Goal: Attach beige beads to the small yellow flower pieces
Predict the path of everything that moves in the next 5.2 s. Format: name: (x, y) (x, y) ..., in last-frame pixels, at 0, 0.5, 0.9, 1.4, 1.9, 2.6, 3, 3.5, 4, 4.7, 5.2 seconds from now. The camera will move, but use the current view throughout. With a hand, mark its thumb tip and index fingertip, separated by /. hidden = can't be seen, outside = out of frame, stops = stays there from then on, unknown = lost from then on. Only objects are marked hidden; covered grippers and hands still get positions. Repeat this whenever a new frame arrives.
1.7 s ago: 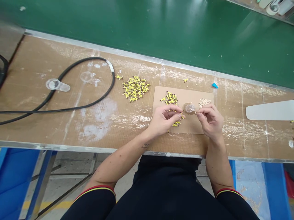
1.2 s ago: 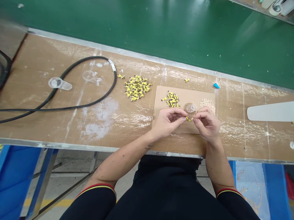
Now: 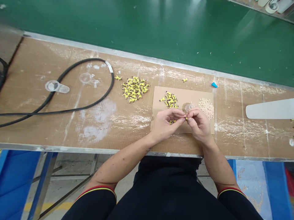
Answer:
small yellow and black flower piece: (186, 119) (185, 118) (185, 118) (185, 116) (185, 117) (185, 119) (165, 100) (120, 80) hidden hidden hidden
left hand: (188, 119)/(185, 117) (185, 119)/(183, 113) (183, 119)/(183, 113) (181, 118)/(186, 114) (181, 119)/(186, 114) (182, 120)/(181, 113) (161, 103)/(158, 98) (123, 87)/(121, 84) (162, 109)/(167, 105) (160, 105)/(162, 107) (156, 99)/(158, 100)
right hand: (188, 118)/(187, 121) (187, 117)/(187, 119) (187, 117)/(186, 120) (186, 117)/(185, 120) (185, 117)/(186, 121) (187, 118)/(186, 119) (210, 112)/(205, 109) (218, 108)/(213, 109) (202, 110)/(200, 109) (200, 114)/(197, 115) (203, 112)/(200, 115)

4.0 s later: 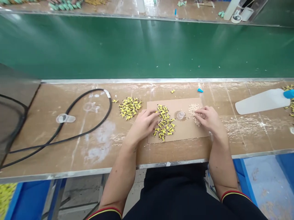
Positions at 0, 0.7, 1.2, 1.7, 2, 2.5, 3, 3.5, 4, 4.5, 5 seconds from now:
left hand: (156, 120)/(161, 116) (153, 117)/(156, 119) (149, 113)/(151, 113) (151, 113)/(155, 112) (150, 113)/(154, 110) (157, 115)/(160, 114) (158, 115)/(161, 115) stops
right hand: (194, 114)/(193, 113) (193, 118)/(191, 119) (196, 116)/(194, 119) (194, 117)/(193, 120) (197, 115)/(195, 117) (191, 114)/(190, 117) (192, 114)/(191, 114) (194, 113)/(192, 115) (190, 112)/(192, 104) (190, 108)/(193, 102) (191, 112)/(189, 102)

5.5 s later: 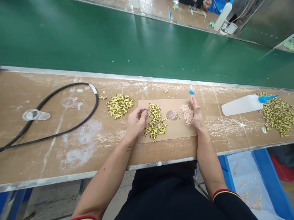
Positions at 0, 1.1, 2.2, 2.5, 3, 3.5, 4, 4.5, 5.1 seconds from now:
small yellow and black flower piece: hidden hidden hidden hidden (149, 107) (171, 119) (169, 122) (163, 114) (156, 104)
tiny beige bead: hidden hidden hidden hidden hidden (174, 117) (170, 121) (179, 114) (176, 115)
left hand: (149, 110)/(149, 111) (148, 112)/(152, 111) (147, 111)/(147, 110) (147, 111)/(146, 111) (148, 105)/(148, 105) (171, 119)/(170, 123) (172, 120)/(168, 126) (166, 112)/(164, 116) (160, 106)/(156, 104)
right hand: (197, 107)/(193, 95) (196, 107)/(191, 93) (192, 109)/(189, 105) (184, 115)/(184, 117) (190, 109)/(188, 112) (175, 116)/(173, 119) (171, 121)/(167, 122) (180, 115)/(176, 116) (178, 115)/(177, 116)

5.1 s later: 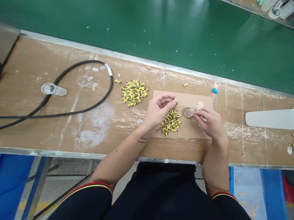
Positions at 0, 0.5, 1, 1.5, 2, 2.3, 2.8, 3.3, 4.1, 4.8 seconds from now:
small yellow and black flower piece: (175, 100) (173, 100) (180, 109) (190, 120) (190, 119) (189, 119) (189, 118) (189, 118) (188, 119) hidden
tiny beige bead: (192, 115) (194, 113) (200, 115) (192, 119) (191, 118) (190, 118) (190, 118) (189, 119) (188, 119) hidden
left hand: (179, 103)/(174, 99) (179, 106)/(174, 100) (187, 111)/(184, 107) (192, 121)/(190, 118) (190, 120)/(192, 116) (189, 120)/(192, 117) (189, 119)/(190, 118) (188, 119)/(190, 121) (184, 121)/(187, 109) (141, 91)/(144, 90)
right hand: (194, 115)/(192, 116) (196, 114)/(194, 116) (201, 116)/(199, 118) (193, 119)/(193, 122) (192, 119)/(191, 121) (192, 119)/(190, 122) (191, 118)/(190, 121) (189, 118)/(190, 122) (188, 119)/(188, 123) (218, 108)/(216, 109)

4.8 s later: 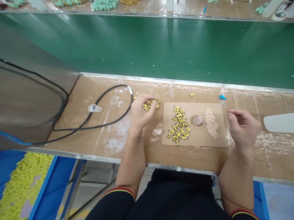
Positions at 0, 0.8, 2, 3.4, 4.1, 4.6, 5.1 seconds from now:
small yellow and black flower piece: hidden hidden (196, 132) (189, 120) (196, 126) stops
tiny beige bead: hidden hidden (197, 129) (205, 122) (201, 126) stops
left hand: (153, 104)/(156, 102) (173, 117)/(175, 121) (198, 130)/(198, 133) (190, 120)/(185, 118) (197, 126)/(193, 124) (196, 126)/(195, 122) (194, 126)/(195, 125)
right hand: (226, 113)/(224, 113) (213, 121)/(212, 123) (197, 130)/(196, 131) (205, 122)/(204, 123) (201, 126)/(201, 128) stops

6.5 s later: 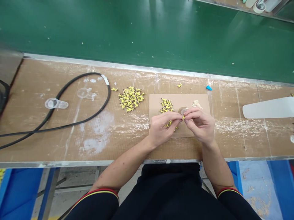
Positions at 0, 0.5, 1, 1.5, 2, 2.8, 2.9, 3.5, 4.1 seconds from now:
small yellow and black flower piece: (183, 118) (184, 119) (184, 118) (183, 121) (184, 119) (114, 89) hidden hidden hidden
left hand: (181, 119)/(185, 120) (181, 120)/(185, 122) (180, 121)/(185, 122) (179, 121)/(183, 123) (181, 119)/(183, 120) (123, 91)/(123, 87) (129, 92)/(130, 88) (159, 111)/(162, 112) (161, 111)/(163, 112)
right hand: (185, 119)/(184, 122) (185, 119)/(184, 122) (184, 120)/(185, 123) (183, 120)/(184, 124) (185, 121)/(185, 119) (212, 106)/(210, 105) (208, 108)/(207, 108) (200, 113)/(199, 114) (202, 112)/(200, 114)

